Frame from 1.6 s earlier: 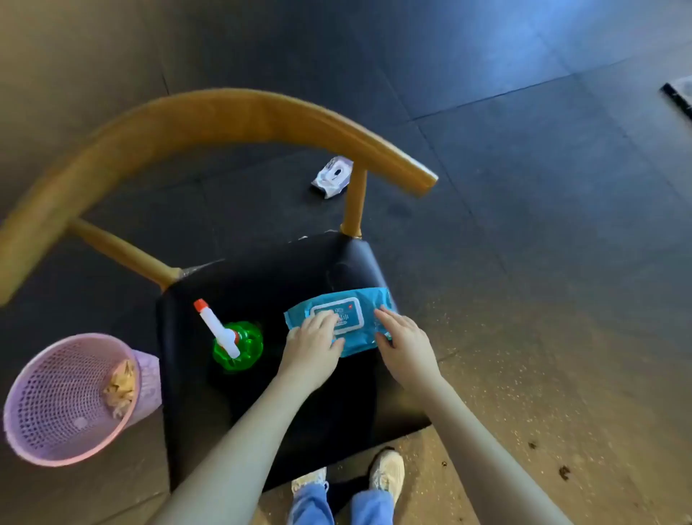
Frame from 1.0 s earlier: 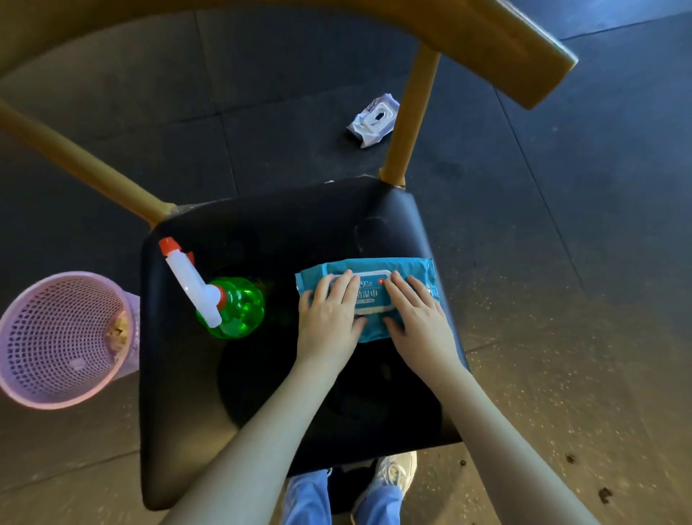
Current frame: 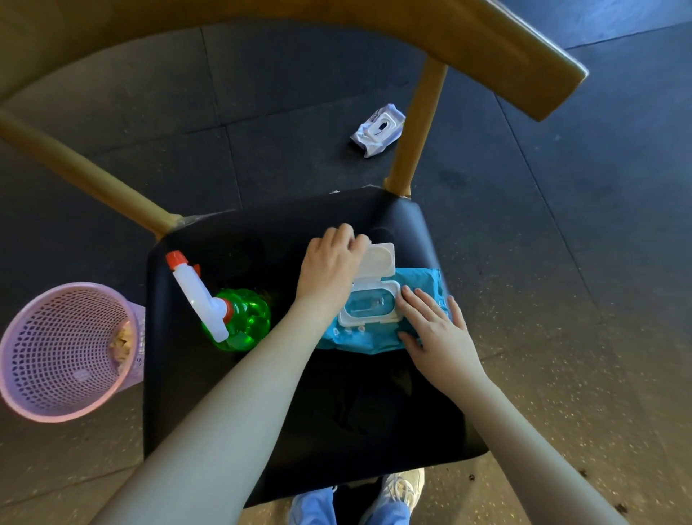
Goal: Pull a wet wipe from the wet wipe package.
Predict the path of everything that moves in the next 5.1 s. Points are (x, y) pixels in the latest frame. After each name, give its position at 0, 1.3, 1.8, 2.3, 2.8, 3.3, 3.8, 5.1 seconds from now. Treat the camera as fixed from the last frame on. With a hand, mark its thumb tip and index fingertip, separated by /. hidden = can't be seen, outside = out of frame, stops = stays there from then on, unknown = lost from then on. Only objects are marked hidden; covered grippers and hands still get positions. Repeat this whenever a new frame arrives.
white wet wipe: hidden hidden hidden hidden (364, 303) (373, 304) (381, 311) (414, 290)
left hand: (340, 270)/(351, 251) (350, 305)/(355, 275) stops
right hand: (398, 324)/(395, 283) (368, 314)/(372, 316) (377, 319)/(379, 309) (375, 310)/(376, 308) (387, 292)/(386, 300) (371, 309)/(382, 298) (399, 311)/(396, 310) (446, 289)/(435, 285)

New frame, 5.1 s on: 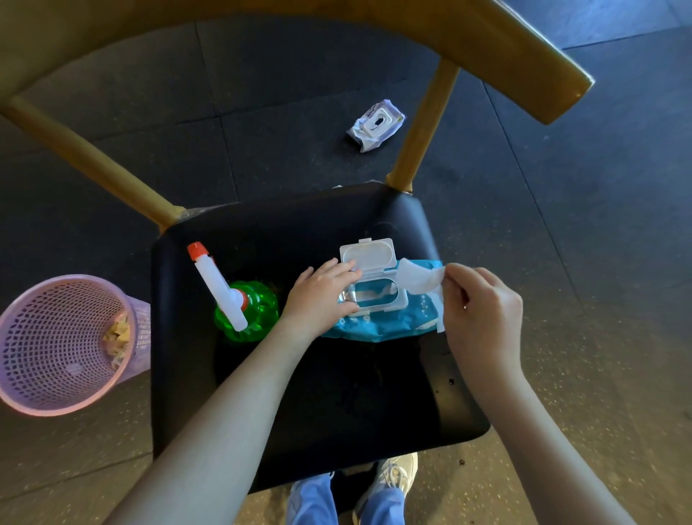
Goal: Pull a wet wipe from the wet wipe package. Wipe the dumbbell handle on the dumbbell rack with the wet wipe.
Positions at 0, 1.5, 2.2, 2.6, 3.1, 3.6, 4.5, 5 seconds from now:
white wet wipe: (422, 281) (448, 323) outside hidden hidden hidden outside outside
left hand: (358, 300)/(360, 265) (372, 317)/(370, 294) outside unknown
right hand: (452, 280)/(442, 277) (464, 329)/(464, 321) outside unknown

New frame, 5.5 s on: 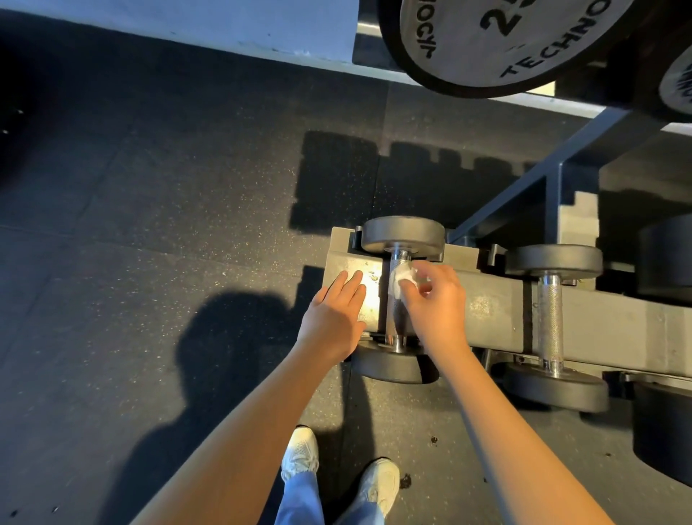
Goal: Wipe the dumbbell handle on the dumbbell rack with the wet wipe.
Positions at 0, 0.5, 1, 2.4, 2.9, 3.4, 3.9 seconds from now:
white wet wipe: (405, 277) (405, 265) (403, 277) (396, 312) (398, 310) (397, 315) (404, 305)
left hand: (365, 316)/(363, 275) (365, 315)/(364, 275) (363, 316)/(364, 277) (365, 318)/(363, 278) (365, 315)/(363, 276) (366, 311)/(365, 279) (402, 301)/(405, 290)
right hand: (408, 278)/(409, 265) (402, 272)/(404, 271) (406, 283)/(404, 287) (396, 320)/(397, 325) (400, 318)/(402, 322) (400, 326)/(402, 325) (419, 315)/(413, 292)

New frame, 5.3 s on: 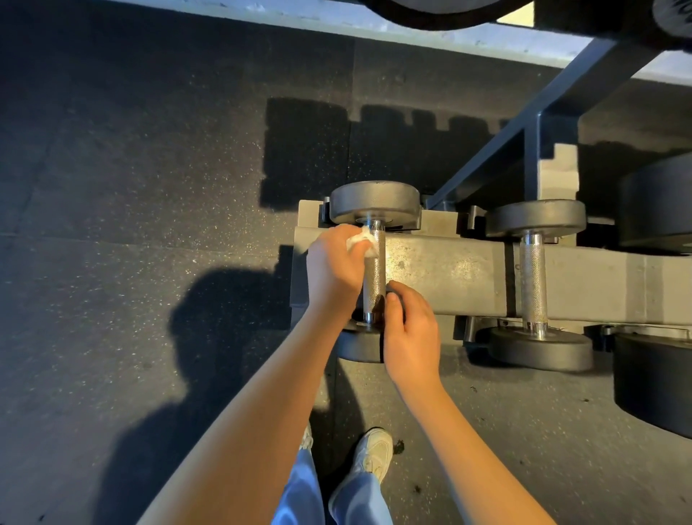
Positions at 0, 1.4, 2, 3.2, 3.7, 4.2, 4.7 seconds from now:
white wet wipe: (364, 241) (362, 232) (361, 268) (382, 282) (375, 256) (377, 247) (376, 248)
left hand: (363, 235)/(367, 235) (363, 231)/(364, 226) (368, 272)/(366, 275) (377, 281)/(383, 272) (356, 217)/(352, 182) (352, 216)/(352, 184) (351, 224)/(350, 187)
right hand: (393, 295)/(385, 283) (392, 298)/(386, 279) (399, 302)/(389, 281) (379, 292)/(374, 268) (376, 262)/(377, 243) (380, 254)/(380, 249) (383, 255)/(382, 254)

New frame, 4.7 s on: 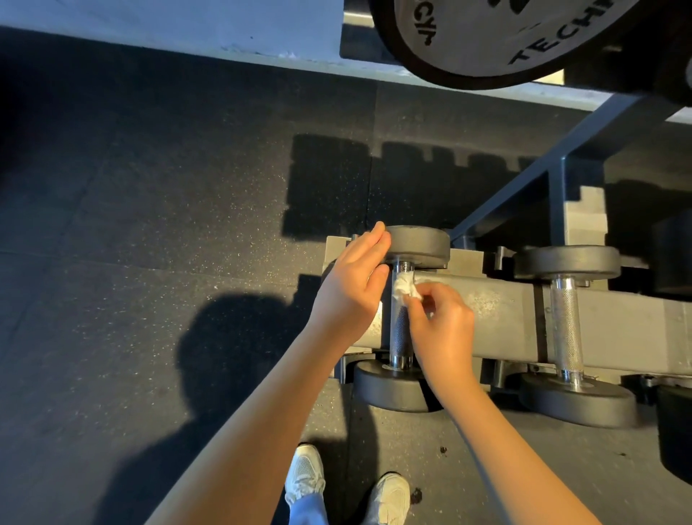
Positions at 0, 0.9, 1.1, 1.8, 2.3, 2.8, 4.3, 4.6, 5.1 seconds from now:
white wet wipe: (405, 287) (406, 296) (406, 315) (410, 288) (412, 304) (413, 268) (414, 299) (402, 331) (394, 311)
right hand: (412, 294)/(411, 292) (414, 302)/(413, 310) (413, 322)/(416, 333) (418, 283)/(414, 285) (423, 302)/(413, 302) (418, 268)/(410, 278) (415, 295)/(417, 321) (405, 335)/(413, 355) (405, 309)/(403, 302)

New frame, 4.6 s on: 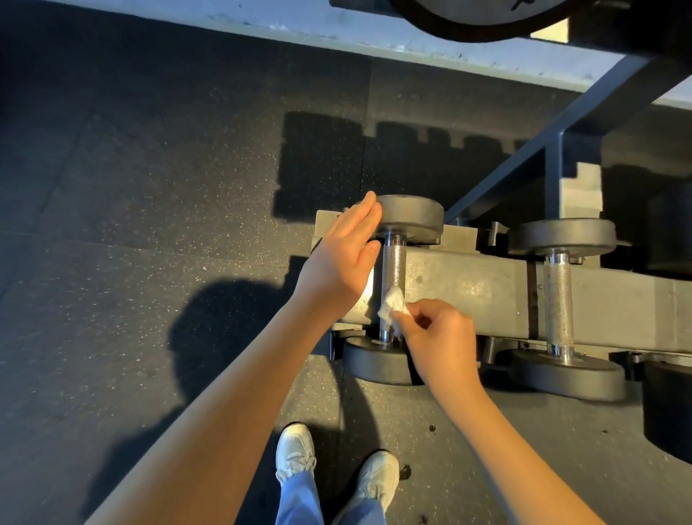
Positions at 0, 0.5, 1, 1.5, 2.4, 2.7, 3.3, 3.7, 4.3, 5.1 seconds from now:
white wet wipe: (393, 306) (385, 286) (386, 295) (387, 324) (381, 244) (389, 266) (380, 277) (386, 301) (387, 284) (399, 297)
left hand: (373, 239)/(372, 197) (372, 239)/(372, 198) (370, 239)/(372, 198) (371, 242)/(372, 201) (385, 245)/(383, 239) (390, 261)/(384, 284) (378, 274)/(374, 291) (386, 294)/(377, 313) (388, 276)/(383, 286) (395, 285)/(388, 307)
right hand: (396, 310)/(403, 330) (396, 284)/(394, 277) (395, 299)/(399, 296) (398, 326)/(398, 329) (405, 302)/(412, 281) (415, 302)/(406, 290) (422, 301)/(403, 304) (426, 306)/(416, 290) (424, 305)/(412, 295) (415, 302)/(407, 291)

